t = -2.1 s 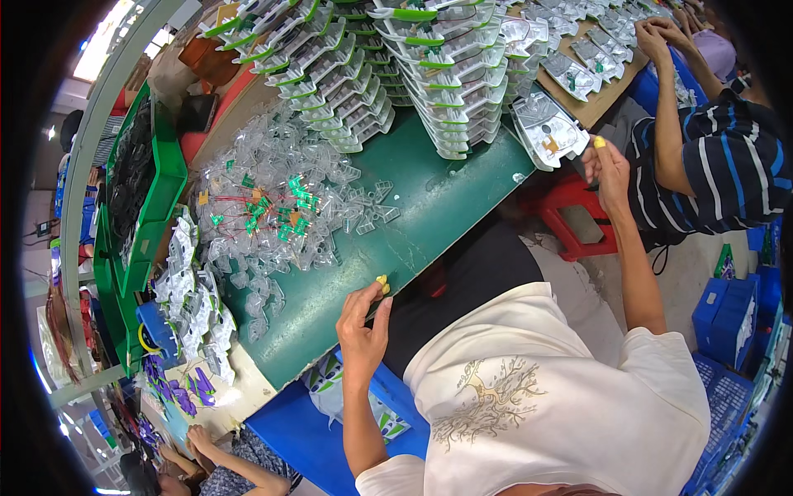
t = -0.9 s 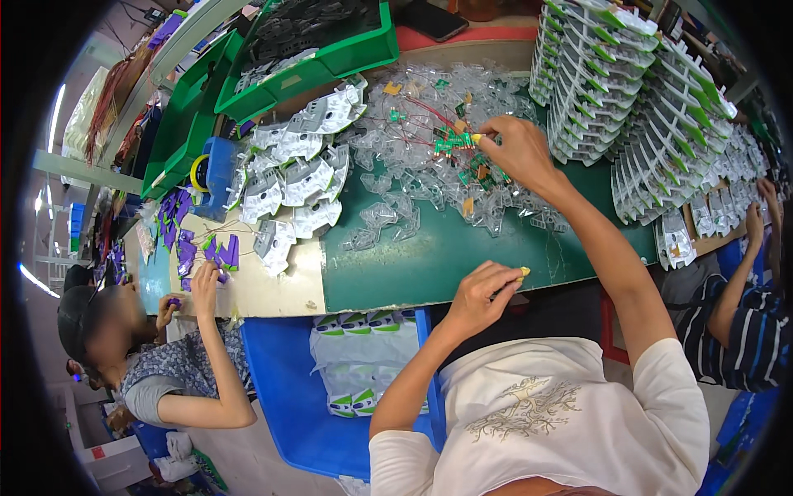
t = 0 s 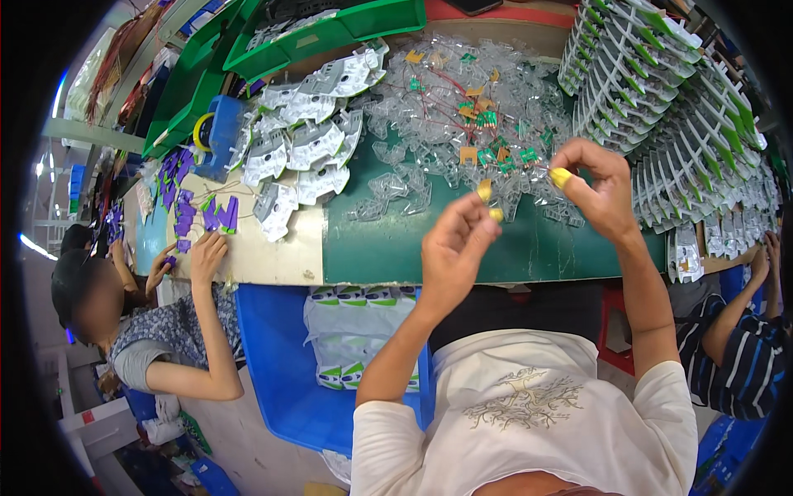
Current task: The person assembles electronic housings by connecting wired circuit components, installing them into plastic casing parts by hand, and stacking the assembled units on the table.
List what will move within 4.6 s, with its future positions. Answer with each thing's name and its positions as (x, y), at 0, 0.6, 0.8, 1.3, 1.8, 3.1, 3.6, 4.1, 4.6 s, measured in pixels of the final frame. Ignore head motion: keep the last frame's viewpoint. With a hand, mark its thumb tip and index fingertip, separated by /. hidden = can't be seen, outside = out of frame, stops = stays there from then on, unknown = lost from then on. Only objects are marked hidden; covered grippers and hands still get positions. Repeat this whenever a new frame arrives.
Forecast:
white and gray plastic casing: (346, 74) (346, 74) (346, 74) (346, 74) (356, 68) (463, 259) (471, 266) stops
small circuit board with red wires: hidden hidden hidden hidden hidden hidden hidden (538, 225) (536, 247)
clear plastic insert: hidden hidden hidden hidden hidden (402, 177) (406, 228) (438, 244) (467, 236)
left hand: (489, 222)/(485, 195) (511, 222)/(502, 203) (506, 220)/(495, 202) (492, 216)/(497, 204) (342, 97)/(352, 87) (388, 194)/(388, 169) (407, 237)/(401, 229) (435, 266)/(426, 251) (458, 270)/(467, 254)
right hand: (557, 176)/(557, 173) (531, 230)/(522, 219) (527, 227)/(525, 215) (512, 223)/(504, 219) (539, 218)/(537, 214) (493, 259)/(476, 246) (503, 263)/(484, 253) (501, 262)/(483, 252) (497, 258)/(487, 250)

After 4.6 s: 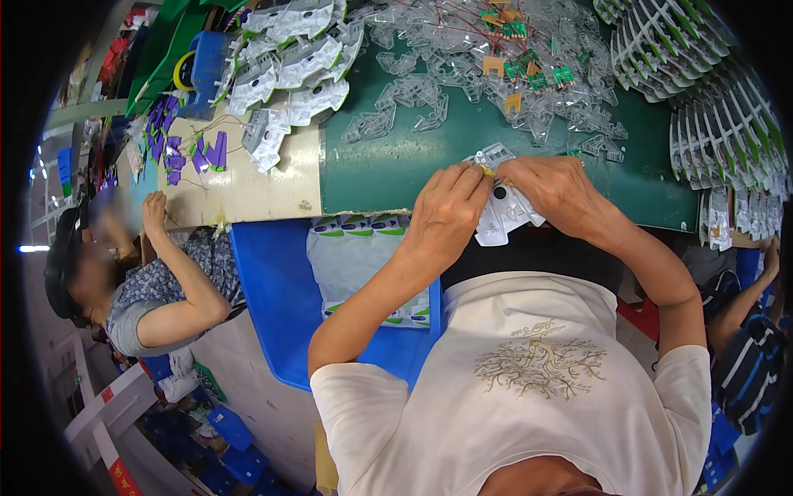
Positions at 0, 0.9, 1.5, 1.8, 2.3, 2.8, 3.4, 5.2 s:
white and gray plastic casing: (501, 195) (505, 194) (504, 196) (517, 196) (715, 227) (731, 225) stops
small circuit board with red wires: (570, 178) (563, 232) (502, 220) (504, 220) (705, 250) hidden hidden hidden
clear plastic insert: (488, 159) (508, 160) (505, 160) (515, 162) hidden hidden hidden hidden
left hand: (477, 196)/(488, 179) (483, 189)/(498, 136) (483, 188)/(482, 131) (484, 189)/(490, 142) (527, 190)/(535, 165) (535, 192)/(537, 173) (537, 197)/(539, 180) (456, 78)/(450, 59)
right hand: (523, 186)/(513, 175) (547, 199)/(529, 186) (545, 215)/(535, 197) (557, 206)/(556, 187) (726, 262)/(730, 255) (708, 241)/(713, 234) (555, 46)/(553, 40) (573, 154)/(570, 149)

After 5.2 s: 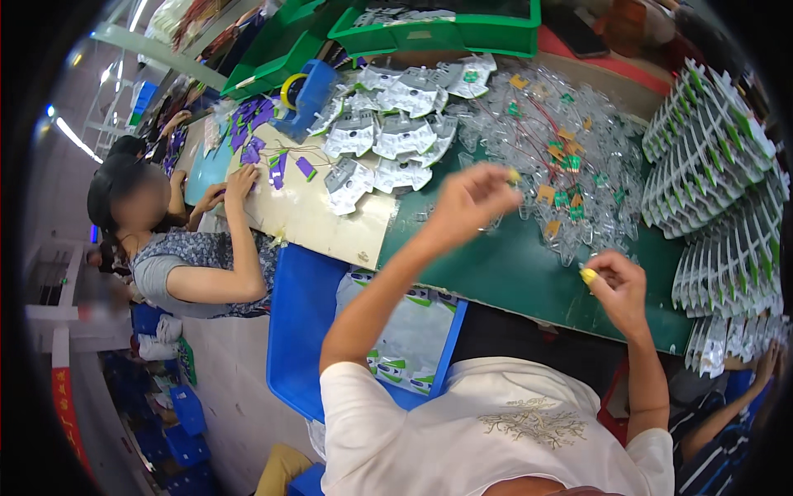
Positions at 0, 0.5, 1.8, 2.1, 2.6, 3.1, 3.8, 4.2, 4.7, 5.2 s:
white and gray plastic casing: (406, 94) (411, 97) (517, 297) (521, 300) (524, 305) stops
clear plastic insert: hidden hidden (485, 206) (478, 260) (523, 274) (526, 274) (530, 275) stops
left hand: (513, 197)/(514, 178) (403, 111)/(410, 96) (483, 232)/(489, 222) (476, 251)/(480, 244) (500, 303)/(511, 289) (511, 300)/(518, 290) (512, 297)/(520, 290) (513, 290)/(532, 263) (511, 293)/(524, 276) (514, 296)/(538, 265)
right hand: (587, 277)/(585, 273) (580, 290)/(582, 287) (545, 304)/(533, 288) (546, 310)/(537, 294) (546, 306)/(537, 296) (543, 295)/(545, 289) (538, 311)/(542, 292) stops

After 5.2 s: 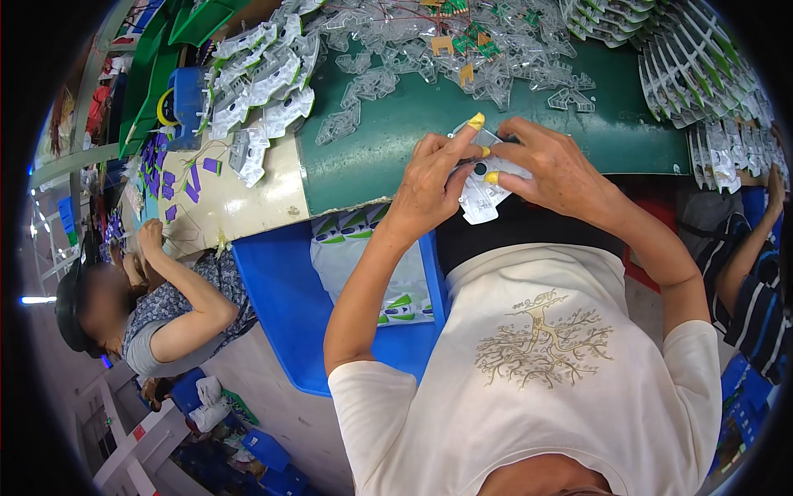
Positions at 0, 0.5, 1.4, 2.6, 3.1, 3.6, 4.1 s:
white and gray plastic casing: (482, 172) (484, 173) (640, 169) (733, 156) stops
small circuit board with red wires: hidden (474, 179) (630, 185) (730, 165) stops
left hand: (467, 170)/(473, 121) (468, 169)/(467, 114) (485, 168)/(493, 140) (505, 158)/(506, 142) (505, 158)/(506, 143) (502, 158)/(504, 143) (495, 122)/(500, 102)
right hand: (506, 178)/(498, 151) (511, 197)/(497, 190) (676, 202)/(682, 187) (585, 59)/(582, 49) (582, 52)/(581, 43) (589, 66)/(592, 51) (557, 189)/(556, 184)

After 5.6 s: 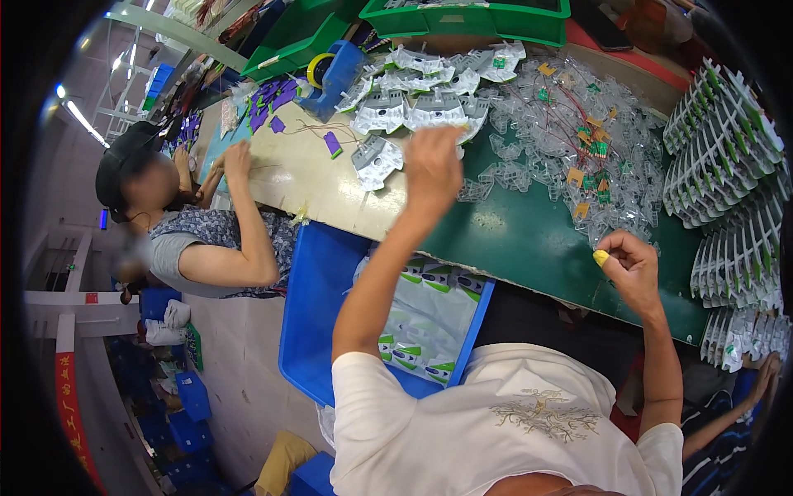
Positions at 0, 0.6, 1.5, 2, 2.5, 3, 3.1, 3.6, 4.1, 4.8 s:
white and gray plastic casing: (436, 114) (524, 252) (540, 275) (547, 280) (550, 284) (552, 284) (552, 284) (555, 285) (552, 286) (733, 334)
small circuit board with red wires: hidden hidden (606, 273) (617, 286) hidden hidden hidden (539, 303) (547, 280) (730, 329)
clear plastic insert: hidden hidden (475, 208) (495, 234) (549, 253) (557, 257) (557, 257) (563, 259) hidden hidden
left hand: (455, 154)/(462, 131) (507, 278)/(517, 273) (459, 206)/(466, 190) (487, 253)/(489, 240) (529, 282)/(539, 268) (536, 278)/(552, 250) (535, 280)/(559, 251) (538, 278)/(560, 243) (531, 274)/(548, 244) (569, 288)/(580, 271)
right hand: (598, 257)/(595, 253) (587, 278)/(587, 269) (563, 282)/(555, 270) (571, 286)/(559, 271) (565, 280)/(562, 270) (567, 299)/(568, 279) (571, 296)/(569, 277) (558, 316)/(556, 305) (579, 302)/(584, 287) (741, 363)/(746, 356)

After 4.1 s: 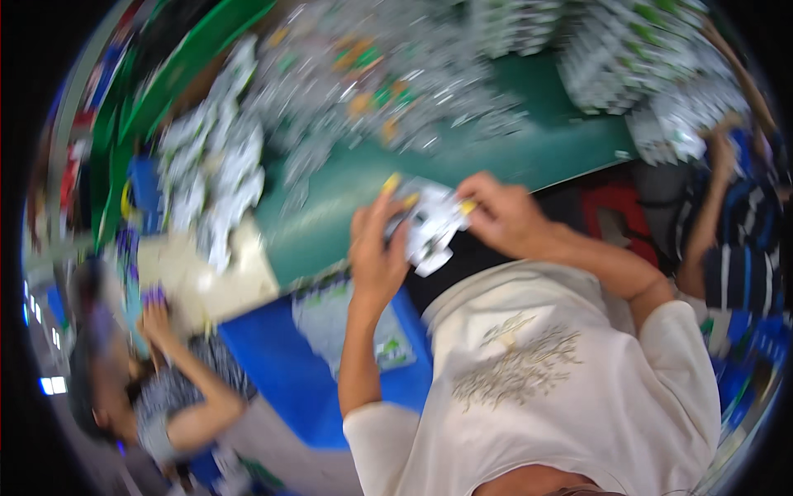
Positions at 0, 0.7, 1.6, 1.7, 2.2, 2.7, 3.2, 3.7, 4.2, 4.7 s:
white and gray plastic casing: (428, 221) (670, 121) (689, 128) stops
white and gray plastic casing: (240, 151) (240, 151) (240, 151) (240, 151) (240, 151) (240, 151) (240, 151) (246, 147) (351, 200) (385, 210)
small circuit board with red wires: (419, 219) (663, 118) hidden hidden hidden hidden hidden hidden hidden hidden
left hand: (401, 224)/(389, 187) (448, 208)/(445, 184) (453, 204)/(453, 190) (454, 204)/(454, 190) (404, 176)/(392, 150) (427, 170)/(416, 156) (413, 179)/(410, 166) (277, 177)/(257, 155) (375, 220)/(376, 200) (430, 235)/(408, 223)
right hand: (471, 212)/(463, 195) (699, 142)/(700, 132) (386, 52)/(388, 51) (388, 44)/(389, 44) (423, 119)/(418, 110) (455, 164)/(444, 152) (433, 175)/(420, 169) (422, 160)/(418, 152) (448, 168)/(444, 158) (405, 205)/(406, 194)

